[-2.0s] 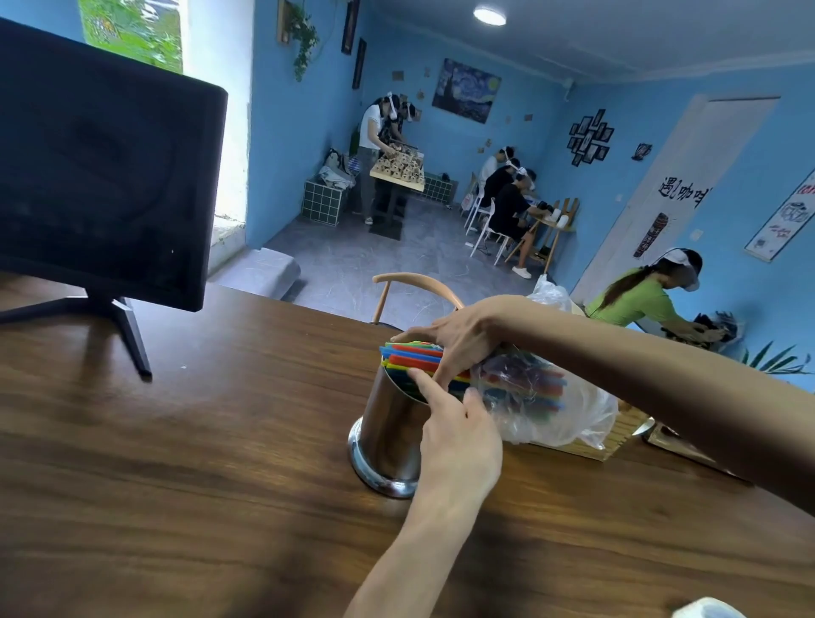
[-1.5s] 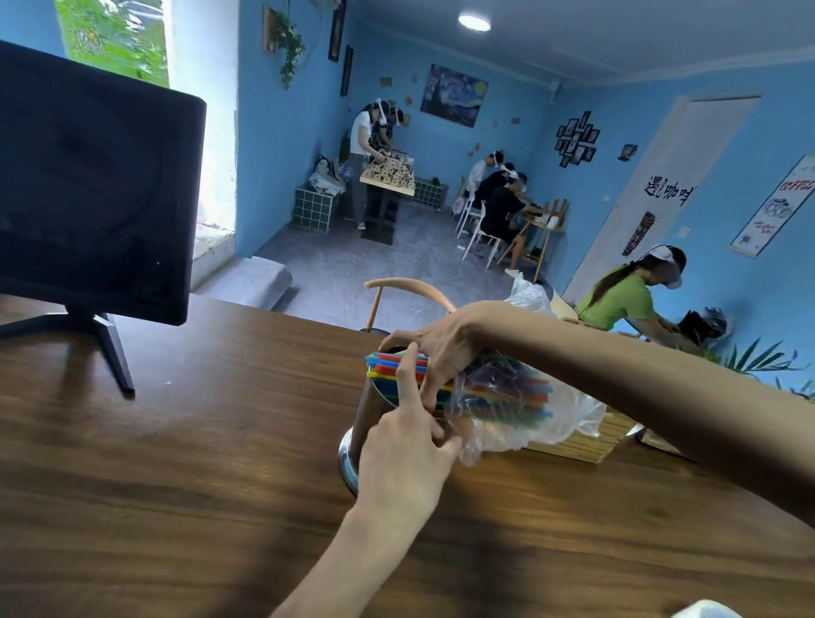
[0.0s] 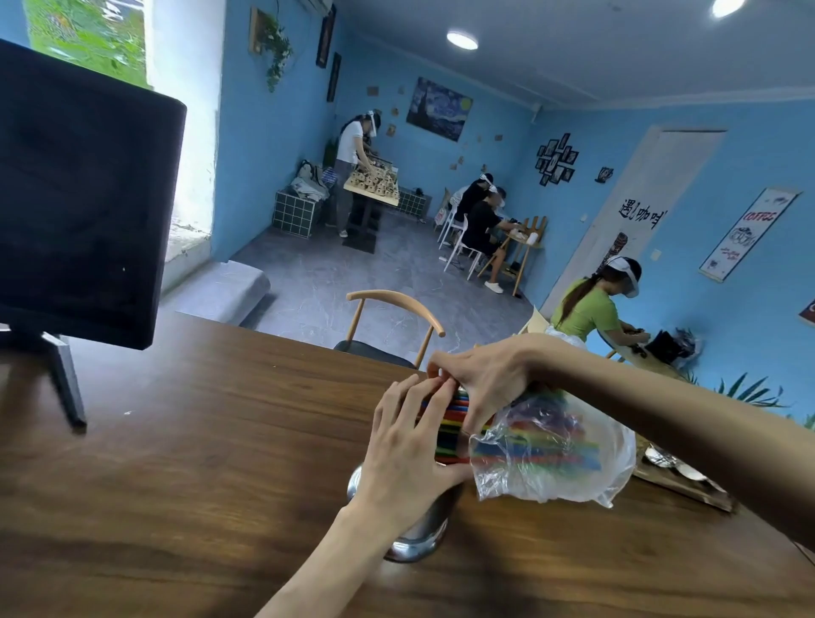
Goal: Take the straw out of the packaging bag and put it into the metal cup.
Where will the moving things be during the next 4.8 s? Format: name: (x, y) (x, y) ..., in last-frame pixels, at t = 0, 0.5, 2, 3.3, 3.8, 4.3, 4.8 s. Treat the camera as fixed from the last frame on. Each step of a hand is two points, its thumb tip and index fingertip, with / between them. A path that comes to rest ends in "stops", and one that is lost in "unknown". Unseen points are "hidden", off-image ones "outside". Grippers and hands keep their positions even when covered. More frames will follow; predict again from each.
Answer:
bundle of colorful straws: (494, 429) (496, 428) (478, 433) (467, 415) (458, 416) (468, 409) (463, 414)
clear plastic packaging bag: (555, 440) (557, 433) (541, 434) (531, 459) (521, 452) (520, 458) (493, 447)
left hand: (481, 459)/(449, 381) (490, 459)/(451, 388) (487, 452)/(464, 393) (483, 457)/(464, 372) (477, 426)/(453, 355) (497, 409)/(471, 340) (478, 390)/(444, 331)
right hand: (464, 417)/(437, 371) (461, 439)/(438, 389) (447, 384)/(431, 365) (454, 408)/(449, 359) (464, 375)/(450, 351) (481, 379)/(481, 329) (491, 373)/(490, 337)

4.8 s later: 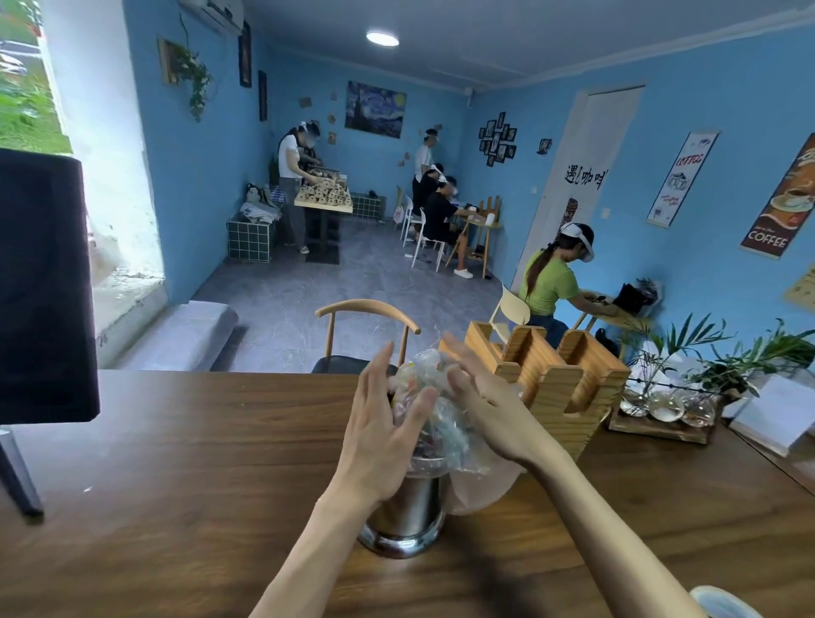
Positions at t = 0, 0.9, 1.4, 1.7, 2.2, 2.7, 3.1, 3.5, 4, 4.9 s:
bundle of colorful straws: (425, 414) (447, 407) (436, 417) (422, 414) (436, 416) (433, 416) (417, 415) (408, 416) (414, 415) (420, 417)
clear plastic packaging bag: (461, 440) (489, 403) (462, 425) (468, 413) (480, 405) (485, 403) (481, 413) (474, 422) (482, 422) (478, 387)
left hand: (432, 389)/(393, 337) (469, 362)/(477, 334) (390, 361)/(402, 337) (386, 379)/(393, 371) (435, 381)/(454, 364) (429, 361)/(439, 373) (418, 363)/(429, 334) (407, 361)/(422, 359) (411, 363)/(421, 362) (401, 354)/(411, 347)
right hand: (445, 369)/(440, 333) (510, 334)/(499, 320) (478, 353)/(471, 349) (496, 330)/(487, 335) (492, 320)/(484, 331) (524, 310)/(512, 317) (508, 337)/(498, 346) (444, 380)/(457, 316) (479, 363)/(473, 353) (474, 309)/(468, 337)

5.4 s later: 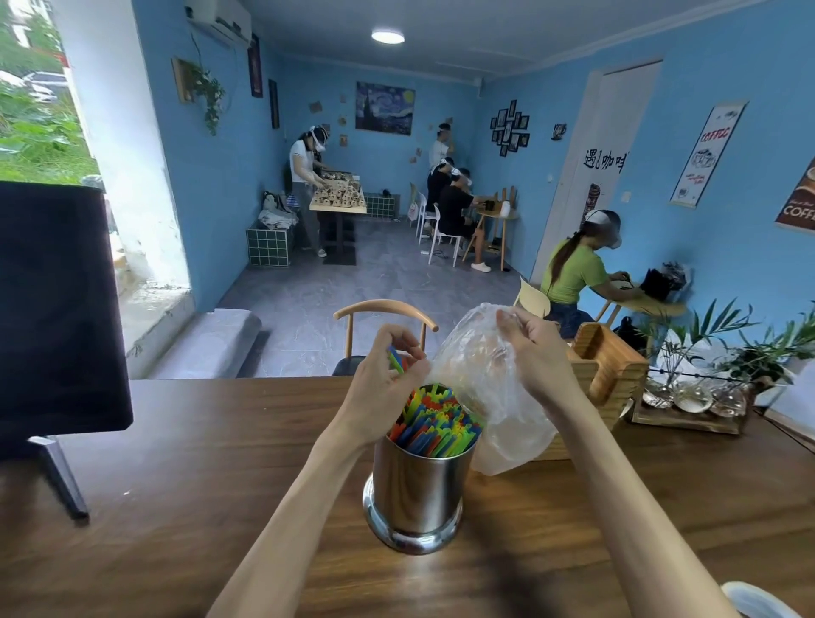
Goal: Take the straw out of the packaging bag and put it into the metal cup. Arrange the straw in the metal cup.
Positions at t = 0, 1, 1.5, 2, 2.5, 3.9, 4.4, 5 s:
bundle of colorful straws: (430, 418) (434, 419) (437, 414) (444, 417) (444, 419) (444, 419) (444, 419) (382, 451)
clear plastic packaging bag: (494, 389) (525, 400) (565, 361) (571, 403) (549, 458) (592, 576) (563, 572) (563, 572)
metal cup: (418, 489) (418, 489) (418, 489) (418, 489) (418, 489) (418, 489) (418, 489) (381, 531)
left hand: (426, 363)/(416, 349) (395, 343)/(406, 348) (422, 383)/(427, 373) (468, 375)/(459, 347) (455, 385)/(448, 351) (556, 617)/(548, 557) (452, 537)/(388, 476) (405, 560)/(314, 457)
right hand: (500, 309)/(492, 337) (549, 327)/(528, 332) (615, 292)/(593, 292) (625, 339)/(602, 333) (590, 402)/(579, 381) (591, 586)/(575, 527) (471, 515)/(503, 438) (364, 567)/(427, 447)

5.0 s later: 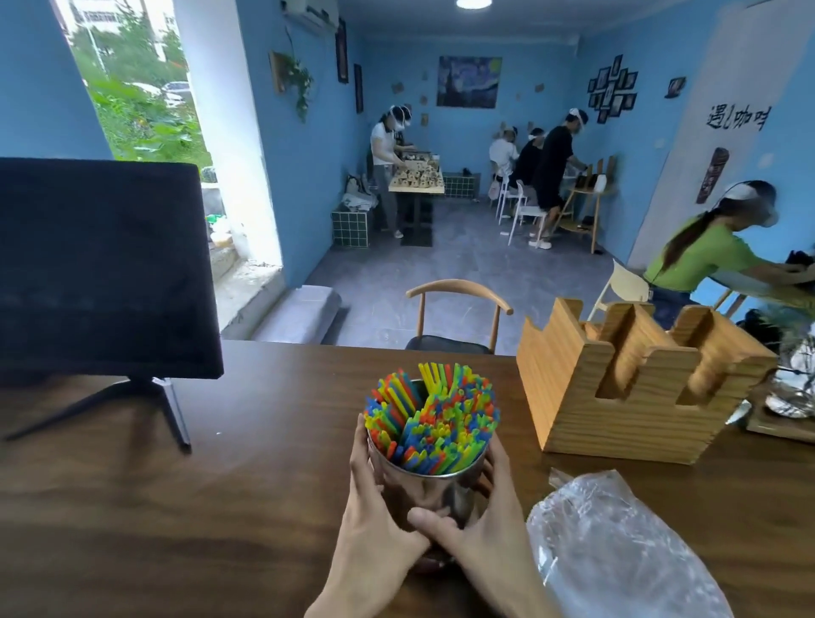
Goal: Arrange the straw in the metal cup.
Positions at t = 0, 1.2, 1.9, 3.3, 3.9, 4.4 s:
bundle of colorful straws: (430, 420) (362, 412) (357, 401) (349, 413) (349, 413) (355, 420)
metal cup: (428, 499) (357, 494) (342, 490) stops
yellow straw: hidden hidden (375, 357) (401, 329) (303, 329) hidden
left hand: (450, 531)/(365, 419) (359, 465)/(315, 345) (352, 432)/(350, 414) (336, 353)/(341, 352) (307, 317)/(247, 253) (377, 378)/(373, 364)
right hand: (406, 530)/(479, 423) (356, 488)/(443, 368) (341, 435)/(364, 415) (442, 314)/(462, 302) (357, 407)/(360, 388) (372, 395)/(375, 375)

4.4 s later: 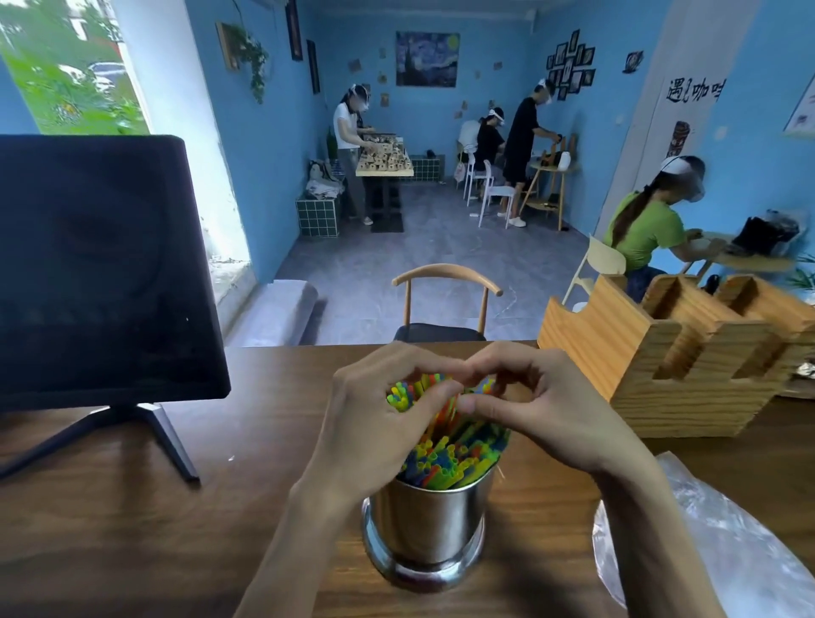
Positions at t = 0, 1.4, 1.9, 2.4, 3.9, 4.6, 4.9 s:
left hand: (463, 385)/(466, 371) (422, 369)/(430, 372) (413, 388)/(430, 385) (442, 388)/(438, 372) (410, 365)/(419, 354) stops
right hand: (460, 407)/(455, 380) (439, 370)/(435, 375) (431, 405)/(419, 383) (431, 395)/(439, 358) (531, 304)/(567, 268) (427, 382)/(443, 383) (421, 388)/(439, 380)

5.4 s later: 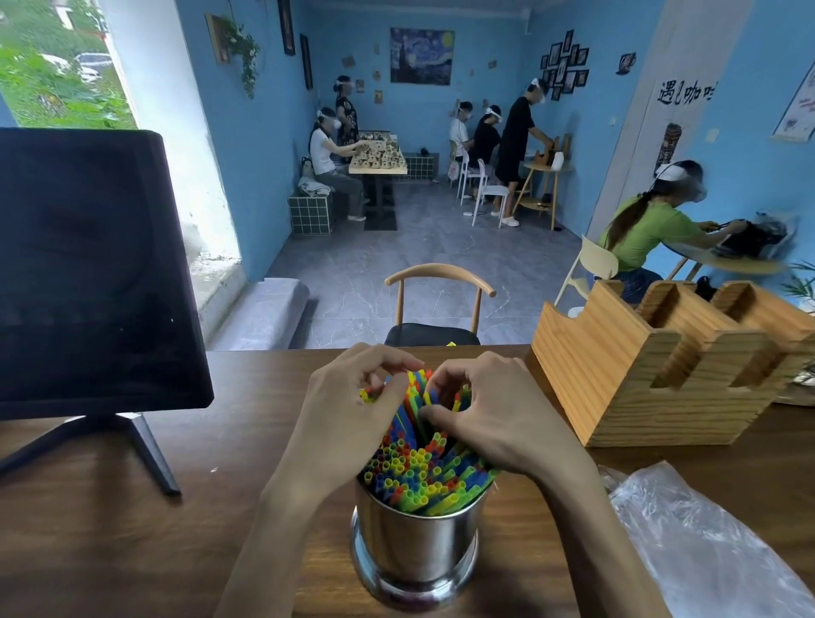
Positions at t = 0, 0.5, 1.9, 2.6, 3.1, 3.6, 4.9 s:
yellow straw: hidden (431, 394) (355, 368) (472, 342) hidden hidden hidden
left hand: (404, 372)/(421, 366) (417, 379)/(431, 342) (280, 300)/(249, 287) (397, 395)/(401, 386) (390, 406)/(398, 391) (421, 413)/(405, 402) (326, 359)/(346, 381)
right hand: (412, 403)/(432, 403) (417, 379)/(431, 357) (423, 401)/(409, 345) (466, 331)/(499, 246) (426, 393)/(424, 395) (414, 409)/(415, 406) (472, 342)/(472, 320)

